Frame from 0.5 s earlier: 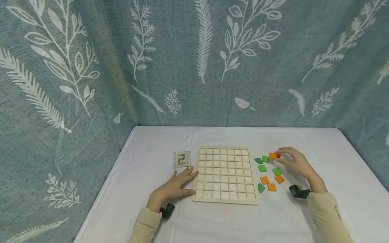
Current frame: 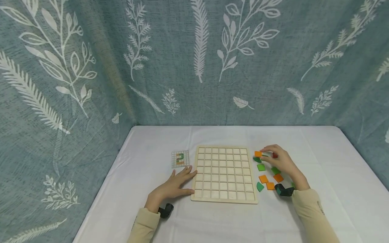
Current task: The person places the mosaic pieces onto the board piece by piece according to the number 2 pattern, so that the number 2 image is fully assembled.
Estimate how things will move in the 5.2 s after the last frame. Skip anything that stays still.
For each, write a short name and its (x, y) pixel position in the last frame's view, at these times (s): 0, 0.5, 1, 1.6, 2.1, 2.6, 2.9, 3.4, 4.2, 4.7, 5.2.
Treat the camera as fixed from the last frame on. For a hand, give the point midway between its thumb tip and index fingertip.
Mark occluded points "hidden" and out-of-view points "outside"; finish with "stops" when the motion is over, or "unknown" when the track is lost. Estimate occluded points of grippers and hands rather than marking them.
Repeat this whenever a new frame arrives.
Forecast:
orange square tile: (258, 154) (246, 155) (235, 153) (226, 156) (221, 157) (217, 156) stops
right hand: (251, 154) (239, 154) (228, 153) (219, 156) (214, 155) (210, 155) (209, 155) (209, 155) (212, 157) (217, 154) (227, 154)

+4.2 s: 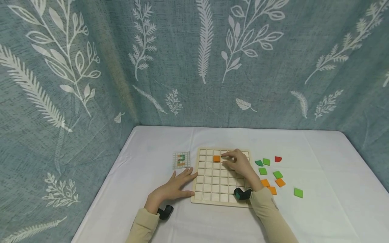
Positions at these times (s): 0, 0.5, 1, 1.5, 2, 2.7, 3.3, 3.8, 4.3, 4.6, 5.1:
light green square tile: (266, 161) (266, 161) (266, 161) (266, 161) (266, 161) (266, 161) (266, 161) (266, 160) (262, 158) (258, 159) (251, 160)
right hand: (214, 158) (218, 155) (229, 156) (239, 156) (247, 157) (257, 161) (259, 161) (258, 159) (254, 158) (250, 159) (243, 160)

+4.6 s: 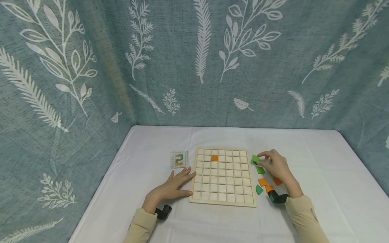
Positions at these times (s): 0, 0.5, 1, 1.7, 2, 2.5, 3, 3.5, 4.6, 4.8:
light green square tile: (255, 159) (249, 160) (237, 160) (227, 161) (224, 158) stops
right hand: (248, 158) (241, 159) (230, 160) (220, 159) (217, 158) (215, 157) (215, 158) (217, 157) (230, 157) (232, 158)

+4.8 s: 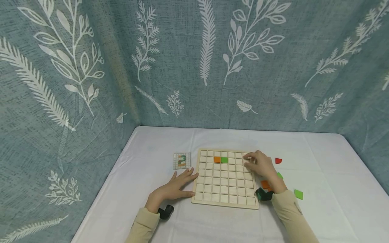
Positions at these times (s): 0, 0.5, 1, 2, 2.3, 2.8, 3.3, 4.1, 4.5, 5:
dark green quarter-circle tile: (260, 164) (260, 164) (260, 164) (259, 164) (258, 161) (250, 160) (244, 161) (236, 162) stops
right hand: (235, 159) (241, 160) (246, 161) (250, 161) (250, 159) (242, 159) (236, 159) (227, 160) stops

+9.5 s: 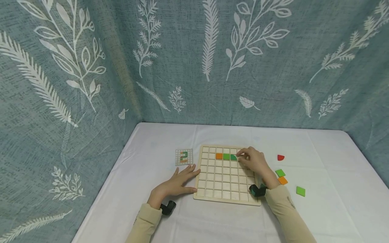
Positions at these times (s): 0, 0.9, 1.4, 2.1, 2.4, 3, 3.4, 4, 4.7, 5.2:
right hand: (228, 156) (234, 161) (237, 161) (246, 162) (250, 163) (257, 164) (260, 164) (261, 165) (259, 166) (258, 167)

